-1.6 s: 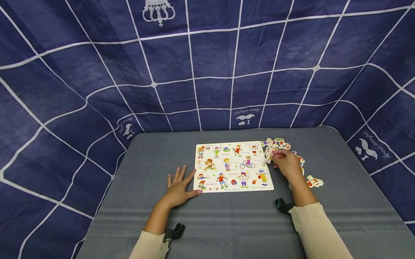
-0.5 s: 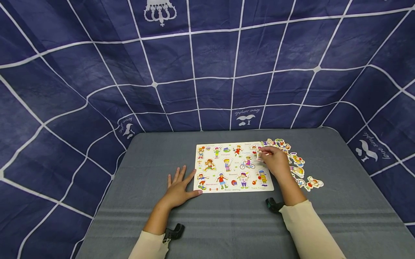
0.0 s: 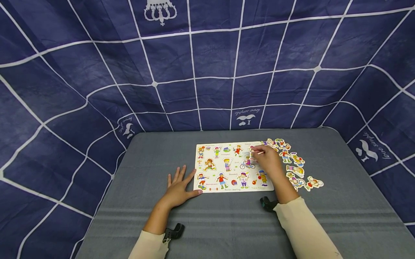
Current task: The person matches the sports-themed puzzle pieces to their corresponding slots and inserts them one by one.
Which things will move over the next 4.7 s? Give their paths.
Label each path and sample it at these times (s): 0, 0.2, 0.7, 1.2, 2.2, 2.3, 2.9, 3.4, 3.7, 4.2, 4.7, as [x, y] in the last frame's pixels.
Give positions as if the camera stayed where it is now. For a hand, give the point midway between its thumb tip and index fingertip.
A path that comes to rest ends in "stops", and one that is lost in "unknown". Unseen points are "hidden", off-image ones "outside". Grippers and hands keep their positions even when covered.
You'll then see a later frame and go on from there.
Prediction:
badminton player puzzle piece: [254, 153] [251, 152] [244, 152] [236, 152] [222, 152] [220, 152] stops
right hand: [252, 152] [250, 151] [241, 151] [234, 151] [220, 150] [218, 150] [216, 152] [215, 152] [215, 152] [215, 150] [216, 145]

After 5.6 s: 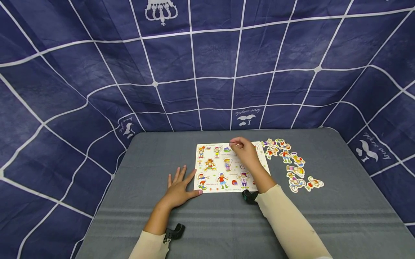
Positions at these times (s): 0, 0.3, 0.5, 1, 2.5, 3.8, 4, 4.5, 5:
cyclist puzzle piece: [296, 182] [296, 182] [296, 182] [296, 182] [296, 182] [294, 182] [295, 182] [293, 180] [287, 175]
right hand: [229, 143] [234, 144] [238, 145] [250, 150] [289, 164] [296, 184] [296, 184] [293, 181] [287, 175]

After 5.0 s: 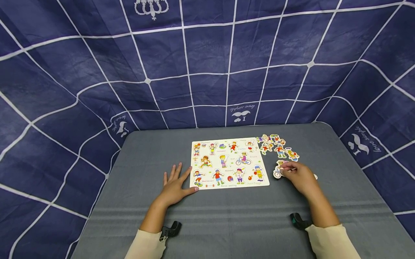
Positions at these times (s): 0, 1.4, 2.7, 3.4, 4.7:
cyclist puzzle piece: [281, 170] [259, 163] [243, 159] stops
right hand: [281, 170] [259, 163] [242, 160] [241, 160] [242, 156]

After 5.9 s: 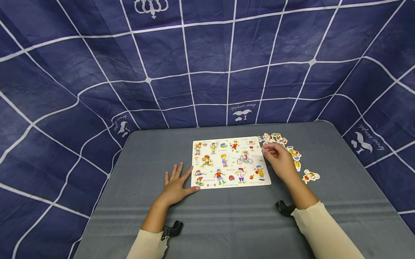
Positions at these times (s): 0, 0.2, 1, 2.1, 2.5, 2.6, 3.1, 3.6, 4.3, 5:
red-clad table tennis player puzzle piece: [311, 176] [311, 176] [311, 176] [311, 176] [311, 176] [311, 176] [308, 176] [308, 176] [307, 171] [301, 167]
right hand: [262, 149] [267, 150] [290, 158] [311, 172] [310, 178] [310, 178] [310, 179] [310, 179] [308, 173] [301, 167]

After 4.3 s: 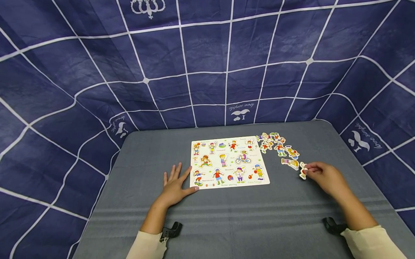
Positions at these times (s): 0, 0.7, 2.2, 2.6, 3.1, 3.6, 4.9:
red-clad table tennis player puzzle piece: [305, 170] [299, 166] [271, 151] [263, 148] [257, 146] [252, 144] [251, 143]
right hand: [306, 172] [299, 166] [269, 152] [261, 149] [254, 145] [251, 144] [249, 144]

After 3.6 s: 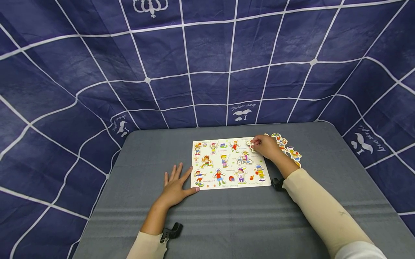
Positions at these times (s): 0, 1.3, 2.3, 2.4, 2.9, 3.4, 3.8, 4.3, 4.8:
right hand: [253, 145] [251, 145] [263, 139] [265, 139] [276, 142] [288, 146] [292, 154] [291, 164] [292, 165]

